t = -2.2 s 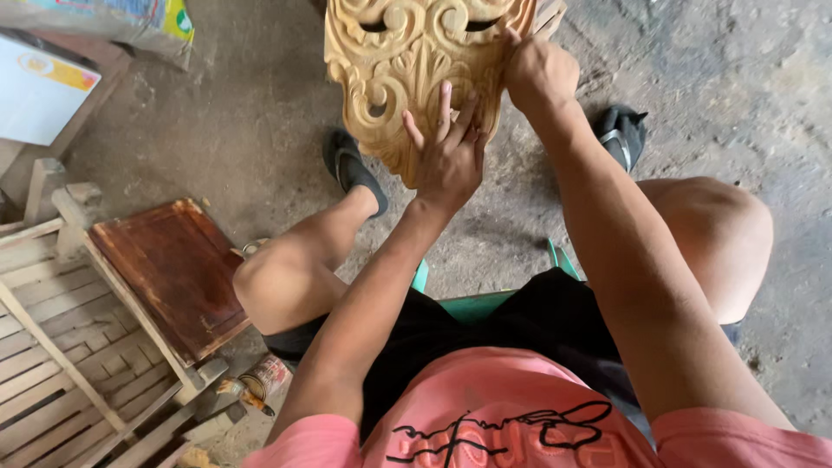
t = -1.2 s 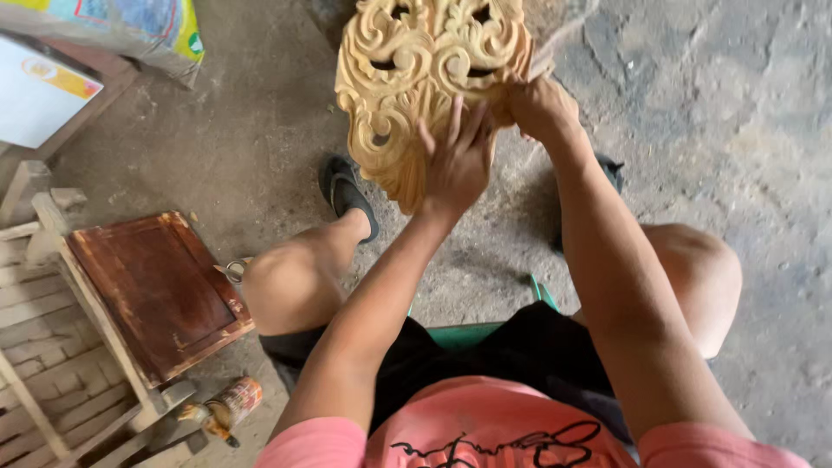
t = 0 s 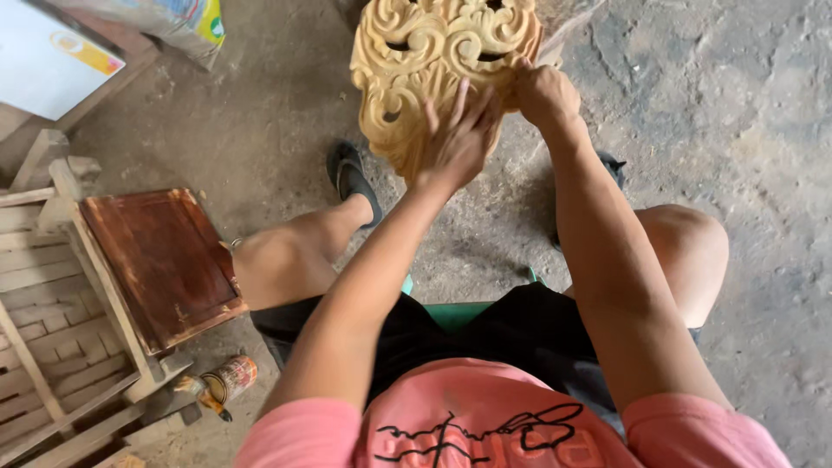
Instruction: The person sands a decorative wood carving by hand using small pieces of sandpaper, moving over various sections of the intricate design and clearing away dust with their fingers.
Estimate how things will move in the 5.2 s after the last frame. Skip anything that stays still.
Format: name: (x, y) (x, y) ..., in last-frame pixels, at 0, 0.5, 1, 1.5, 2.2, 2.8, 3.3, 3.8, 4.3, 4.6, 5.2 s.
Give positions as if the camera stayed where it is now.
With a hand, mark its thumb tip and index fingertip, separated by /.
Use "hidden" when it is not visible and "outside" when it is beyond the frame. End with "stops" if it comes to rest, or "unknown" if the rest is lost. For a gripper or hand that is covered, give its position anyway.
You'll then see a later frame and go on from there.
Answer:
ornate light wood carving: (442, 58) (447, 93) (447, 93) (438, 47) (447, 8) (479, 9) (474, 1) (466, 9) (455, 17) (447, 6) (457, 24)
small folded sandpaper piece: (487, 110) (389, 167) (463, 191) (520, 144) (557, 116) (564, 79) (555, 123) (554, 73) hidden hidden hidden
left hand: (475, 122)/(505, 93) (405, 168)/(402, 177) (473, 234)/(465, 185) (440, 144)/(463, 93) (510, 149)/(484, 89) (495, 66)/(468, 7) (497, 65)/(464, 4) (492, 62)/(460, 7) (488, 57)/(458, 9) (487, 51)/(458, 0) (487, 53)/(457, 2)
right hand: (516, 64)/(527, 85) (559, 130)/(560, 137) (474, 189)/(470, 190) (525, 145)/(519, 132) (562, 112)/(558, 109) (563, 95)/(574, 104) (549, 100)/(568, 116) (562, 67)/(563, 58) outside outside (556, 60)/(574, 79)

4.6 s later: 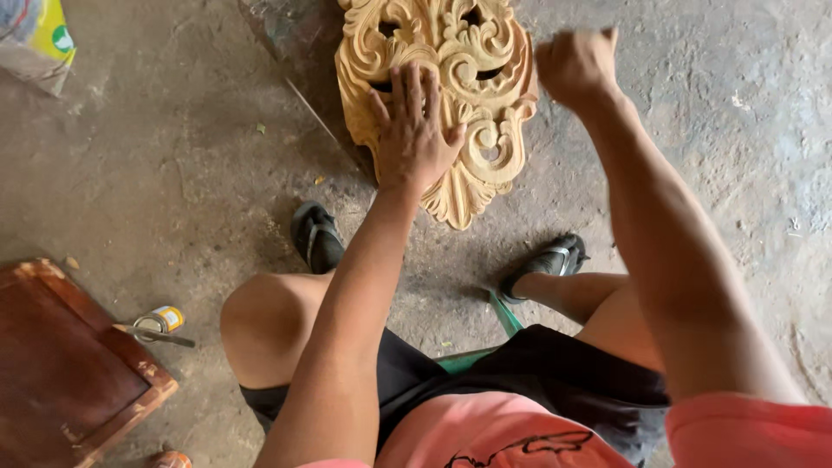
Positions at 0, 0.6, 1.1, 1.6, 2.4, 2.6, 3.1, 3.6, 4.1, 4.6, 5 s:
ornate light wood carving: (435, 75) (442, 92) (441, 98) (447, 81) (439, 89) (445, 91) (443, 94) (436, 91) (434, 84) (431, 85) (433, 76)
left hand: (468, 118)/(430, 64) (465, 118)/(427, 64) (466, 113)/(429, 60) (467, 118)/(429, 62) (463, 111)/(424, 60) (471, 115)/(431, 60) (466, 118)/(427, 66) (462, 110)/(422, 60) (461, 109)/(419, 62) (455, 109)/(419, 68) (435, 101)/(419, 58)
right hand: (547, 52)/(560, 60) (516, 123)/(528, 138) (517, 98)/(533, 123) (523, 147)/(523, 155) (545, 86)/(553, 121) (519, 105)/(530, 133) (567, 88)/(562, 96) (515, 65)/(524, 75) (538, 79)/(553, 103) (489, 38)/(516, 59) (480, 81)/(484, 91)

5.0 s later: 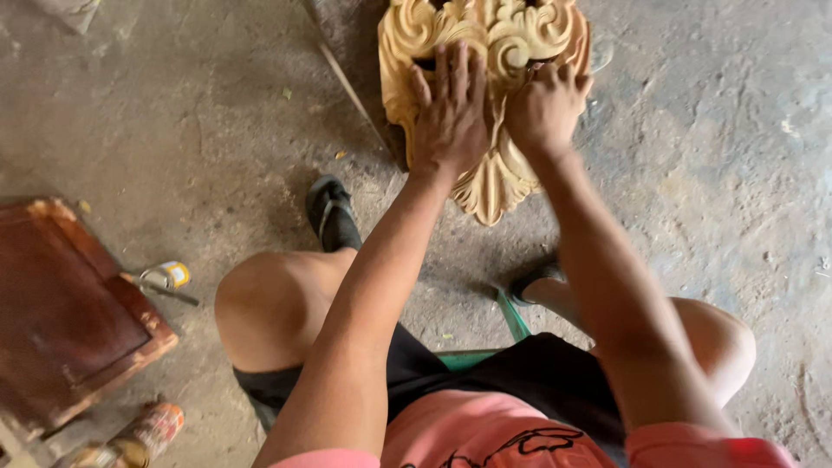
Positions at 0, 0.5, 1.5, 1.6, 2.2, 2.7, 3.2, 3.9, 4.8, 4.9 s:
ornate light wood carving: (486, 68) (482, 67) (483, 71) (483, 71) (492, 90) (498, 107) (498, 107) (478, 80) stops
small folded sandpaper piece: hidden hidden hidden hidden hidden (463, 242) (452, 221) (392, 115) (410, 114) (403, 113)
left hand: (483, 94)/(475, 47) (500, 107)/(472, 54) (505, 105)/(473, 51) (502, 108)/(470, 53) (487, 155)/(472, 101) (485, 261)/(476, 230) (479, 229)/(467, 195) (401, 127)/(394, 100) (416, 128)/(415, 112) (407, 125)/(405, 109)
right hand: (529, 81)/(530, 92) (558, 40)/(561, 76) (558, 36)/(561, 60) (553, 63)/(543, 76) (532, 194)/(537, 226) (485, 228)/(493, 233) (481, 196)/(452, 210) (462, 113)/(490, 65) (468, 109)/(497, 62) (468, 109)/(497, 63)

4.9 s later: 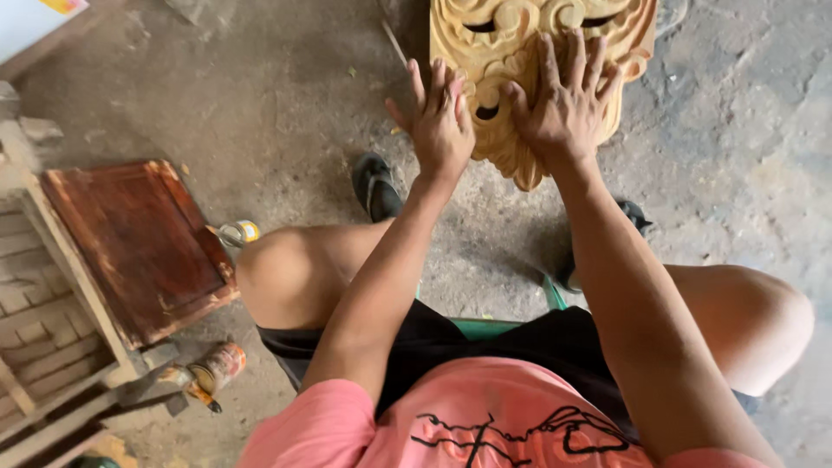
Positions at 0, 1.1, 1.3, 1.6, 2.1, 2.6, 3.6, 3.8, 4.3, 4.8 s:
ornate light wood carving: (538, 55) (538, 42) (536, 60) (538, 62) (541, 47) (536, 53) (545, 22) (546, 37) (546, 41) (551, 46)
small folded sandpaper piece: (456, 88) (459, 137) (462, 74) (463, 77) (465, 119) (467, 109) (461, 121) (461, 80) (465, 131) (474, 82)
left hand: (459, 100)/(460, 84) (465, 147)/(467, 122) (467, 87)/(465, 61) (472, 90)/(468, 67) (472, 127)/(475, 97) (471, 121)/(469, 95) (471, 125)/(472, 107) (461, 86)/(464, 73) (470, 135)/(469, 120) (483, 92)/(484, 66)

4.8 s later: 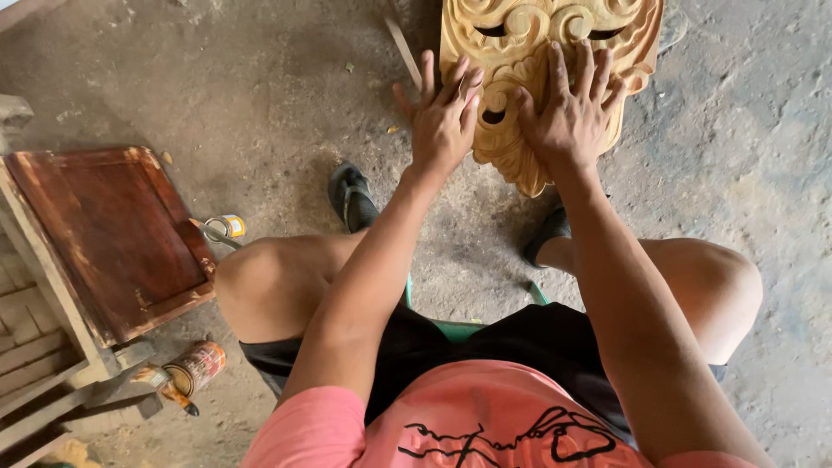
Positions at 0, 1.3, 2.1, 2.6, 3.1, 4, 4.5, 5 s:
ornate light wood carving: (547, 58) (546, 41) (545, 49) (543, 49) (546, 60) (553, 43) (553, 43) (568, 38)
small folded sandpaper piece: (469, 87) (462, 91) (468, 95) (466, 117) (420, 40) (485, 111) (560, 130) (556, 144)
left hand: (478, 98)/(480, 73) (467, 96)/(462, 76) (476, 106)/(477, 77) (468, 126)/(479, 104) (422, 65)/(425, 55) (498, 162)/(487, 74) (514, 154)/(523, 111) (496, 14)/(456, 11)
right hand: (522, 90)/(562, 43) (518, 92)/(559, 47) (518, 87)/(559, 39) (518, 92)/(560, 42) (517, 97)/(560, 49) (502, 175)/(509, 119) (562, 148)/(562, 124) (532, 152)/(541, 139)

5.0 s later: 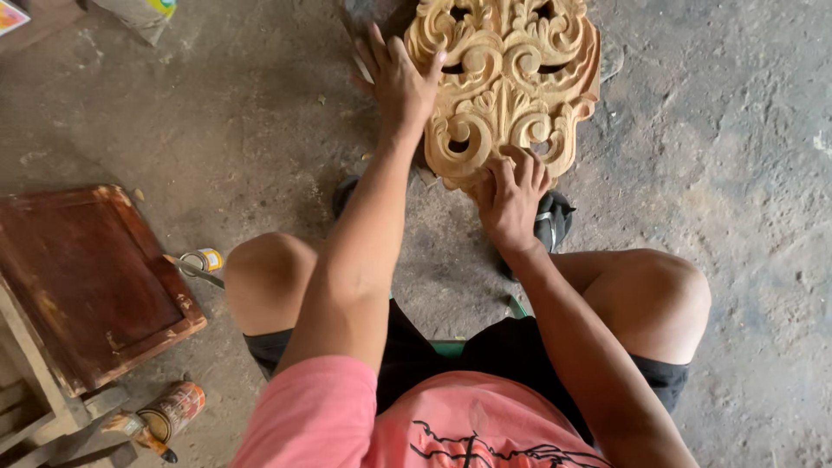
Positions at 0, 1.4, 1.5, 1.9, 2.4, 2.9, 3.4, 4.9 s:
ornate light wood carving: (504, 70) (485, 73) (488, 79) (491, 82) (496, 101) (494, 107) (495, 107) (502, 100)
small folded sandpaper piece: (504, 161) (471, 159) (442, 160) (455, 166) (485, 176) hidden hidden hidden
left hand: (439, 52)/(402, 50) (434, 54)/(357, 62) (433, 69)/(365, 76) (438, 71)/(373, 73) (427, 66)/(371, 80) (419, 62)/(365, 76) (422, 72)/(366, 84) (430, 54)/(375, 63)
right hand: (484, 171)/(491, 158) (453, 154)/(469, 161) (440, 147)/(455, 151) (455, 164)/(459, 163) (481, 188)/(482, 178) (440, 208)/(471, 153) (436, 212)/(466, 150) (423, 160)/(426, 116)

